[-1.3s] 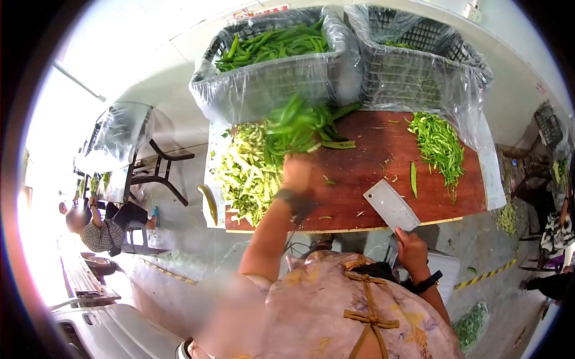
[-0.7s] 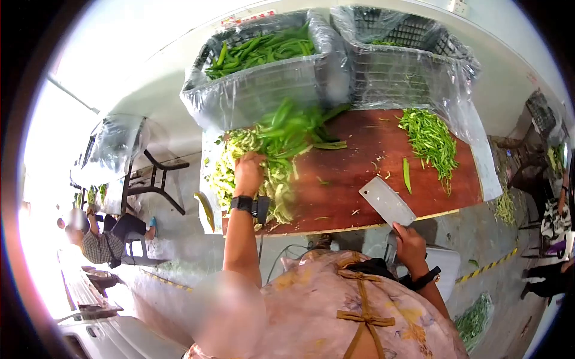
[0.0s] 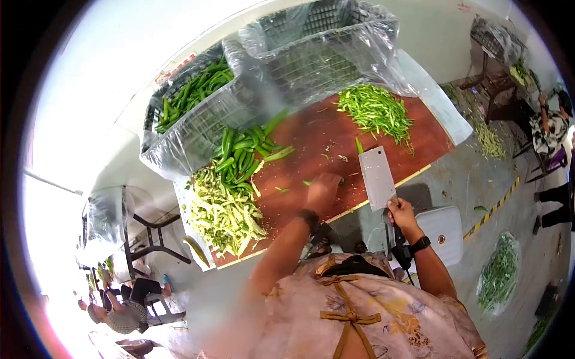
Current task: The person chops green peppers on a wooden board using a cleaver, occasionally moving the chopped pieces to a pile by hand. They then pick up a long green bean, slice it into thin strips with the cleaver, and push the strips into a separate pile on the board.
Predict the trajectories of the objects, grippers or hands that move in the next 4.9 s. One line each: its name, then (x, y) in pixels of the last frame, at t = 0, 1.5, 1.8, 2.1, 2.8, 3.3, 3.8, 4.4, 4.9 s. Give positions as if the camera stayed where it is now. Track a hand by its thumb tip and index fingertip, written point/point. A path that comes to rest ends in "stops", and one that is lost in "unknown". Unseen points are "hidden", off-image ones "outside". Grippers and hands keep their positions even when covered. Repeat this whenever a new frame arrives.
steel cleaver: (377, 179) (355, 196) (352, 196) (351, 204) (335, 195) (329, 195) (324, 197) (323, 200) (340, 197)
long green pepper: (323, 182) (325, 182) (325, 183) (323, 185) (324, 184) (326, 184) (327, 187) (328, 189) (305, 176)
left hand: (337, 184)/(339, 174) (337, 199)/(336, 189) (327, 196)/(329, 183) (320, 196)/(323, 179) (322, 196)/(323, 179) (314, 196)/(313, 178) (317, 201)/(314, 180) (315, 192)/(316, 190) (299, 181)/(300, 180)
right hand: (387, 200)/(388, 205) (366, 218)/(368, 224) (360, 217)/(362, 224) (356, 225)/(357, 231) (337, 216)/(338, 223) (333, 217)/(333, 224) (326, 221)/(325, 228) (324, 221)/(324, 229) (340, 227)/(340, 228)

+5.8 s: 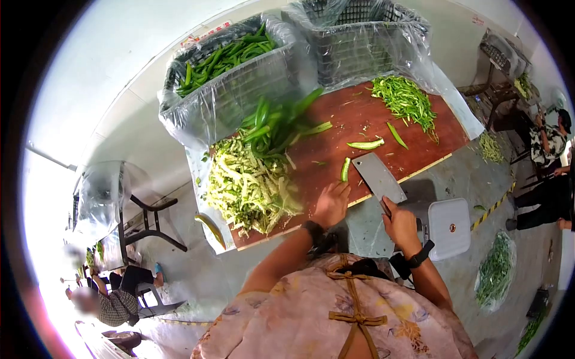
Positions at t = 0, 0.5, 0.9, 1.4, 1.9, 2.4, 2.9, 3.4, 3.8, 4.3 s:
steel cleaver: (378, 180) (373, 203) (371, 202) (367, 202) (362, 197) (351, 179) (337, 159) (384, 193) (381, 205) (370, 203)
long green pepper: (345, 171) (345, 175) (342, 175) (340, 175) (338, 175) (337, 186) (342, 184) (342, 183) (349, 189) (336, 187)
left hand: (345, 198)/(347, 186) (339, 204)/(342, 193) (339, 202)/(341, 195) (340, 204)/(343, 196) (340, 203)/(343, 196) (342, 203)/(343, 199) (340, 201)/(341, 192) (339, 183)/(343, 171) (340, 200)/(337, 195) (335, 209)/(337, 200)
right hand: (384, 215)/(385, 195) (385, 238)/(382, 220) (382, 235)/(377, 219) (376, 238)/(372, 220) (367, 232)/(366, 215) (358, 213)/(355, 197) (366, 194)/(353, 178) (392, 231)/(390, 214) (387, 242)/(386, 225) (380, 238)/(378, 222)

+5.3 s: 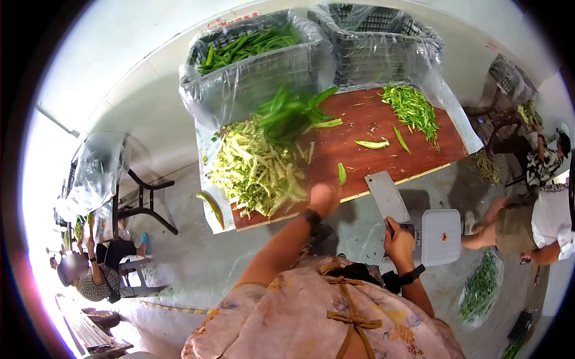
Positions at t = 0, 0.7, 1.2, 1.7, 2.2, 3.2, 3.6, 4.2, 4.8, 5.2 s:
steel cleaver: (387, 197) (390, 200) (386, 198) (371, 203) (368, 201) (365, 196) (360, 189) (334, 164) (376, 184) (377, 197)
long green pepper: (341, 175) (380, 112) stops
green pepper half: (372, 144) (371, 142) (343, 169) (344, 174) (341, 174) (335, 174) (332, 174) (334, 178) (337, 183) (334, 175)
left hand: (341, 187)/(338, 184) (359, 161)/(362, 155) (340, 189)/(340, 184) (337, 202)/(343, 193) (336, 200)/(338, 196) (337, 201)/(342, 195) (335, 200)/(342, 195) (335, 200)/(340, 193) (330, 177)/(334, 167) (338, 193)/(334, 186)
right hand: (388, 231)/(389, 217) (390, 235)/(391, 221) (387, 232)/(388, 216) (378, 237)/(376, 222) (374, 235)/(373, 220) (376, 229)/(369, 216) (369, 222)/(365, 208) (346, 196)/(339, 183) (381, 219)/(380, 203) (381, 233)/(381, 217)

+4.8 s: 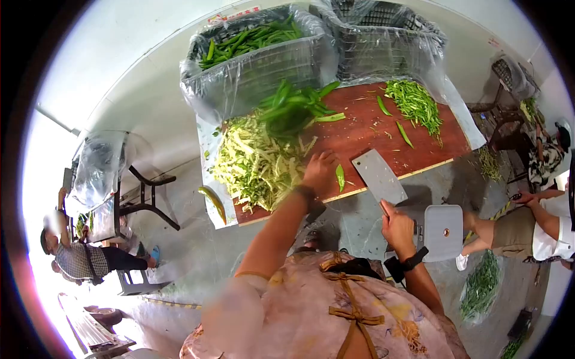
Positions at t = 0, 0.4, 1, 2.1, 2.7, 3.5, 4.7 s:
steel cleaver: (379, 179) (380, 191) (365, 187) (341, 164) (379, 184) (379, 197) (382, 197)
green pepper half: (340, 177) (336, 168) (336, 170) (341, 187) (340, 173) (335, 120) (367, 113)
green pepper half: (331, 118) (331, 118) (331, 118) (331, 118) (331, 118) (338, 120) (365, 118)
left hand: (333, 171)/(337, 161) (340, 187)/(336, 181) (337, 197)/(345, 187) (339, 195)/(343, 187) (340, 179)/(341, 171) (328, 124)/(327, 121) (302, 102)/(301, 92)
right hand: (384, 214)/(383, 198) (384, 228)/(384, 211) (376, 219)/(372, 206) (355, 194)/(349, 180) (387, 220)/(384, 205) (384, 233)/(383, 220) (386, 234)/(391, 215)

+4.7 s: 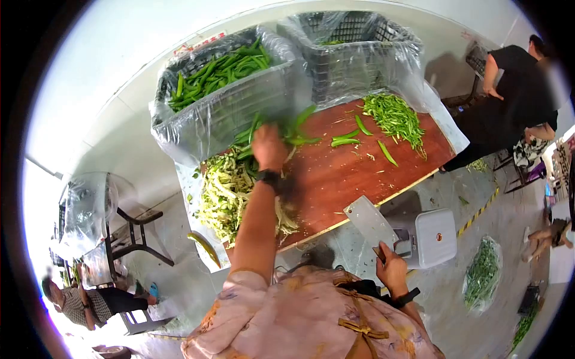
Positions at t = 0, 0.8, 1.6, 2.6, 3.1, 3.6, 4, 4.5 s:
steel cleaver: (371, 223) (377, 223) (365, 218) (359, 215) (356, 219) (350, 220) (340, 216) (335, 214)
long green pepper: hidden (256, 144) (327, 204) stops
left hand: (278, 137)/(276, 126) (261, 158)/(264, 150) (339, 219)/(340, 202) (335, 219)/(340, 202) (334, 219)/(341, 201) (329, 220)/(329, 200) (329, 219)/(329, 198) (324, 217)/(320, 194)
right hand: (379, 258)/(382, 241) (389, 252)/(395, 238) (379, 238)/(373, 245) (370, 234)/(365, 242) (366, 239)/(360, 247) (362, 240)/(355, 248) (350, 237)/(343, 245) (345, 236)/(339, 244)

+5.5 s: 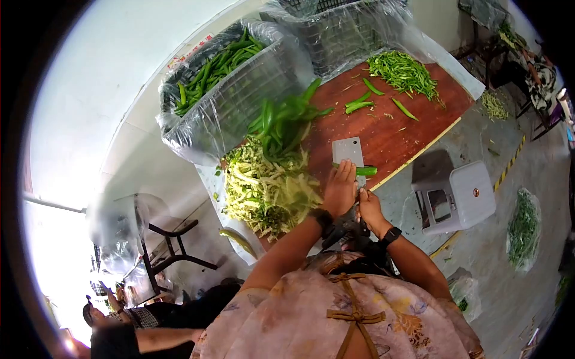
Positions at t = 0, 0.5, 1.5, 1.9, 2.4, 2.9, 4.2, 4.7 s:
steel cleaver: (349, 162) (346, 157) (400, 171) (392, 171) (364, 146) (366, 143) (356, 137) (373, 129)
long green pepper: (356, 170) (358, 166) (358, 168) (361, 179) (361, 181) (361, 179) (358, 178) (346, 170)
left hand: (354, 181)/(351, 162) (351, 172)/(352, 162) (354, 180)/(350, 170) (357, 192)/(356, 176) (361, 195)/(356, 180) (362, 196)/(355, 180) (348, 189)/(353, 177) (347, 182)/(346, 170)
right hand: (359, 186)/(355, 194) (358, 182)/(354, 191) (417, 208)/(413, 199) (409, 203)/(406, 200) (375, 176)/(374, 171) (373, 176)/(374, 167) (377, 170)/(376, 159) (386, 164)/(383, 159)

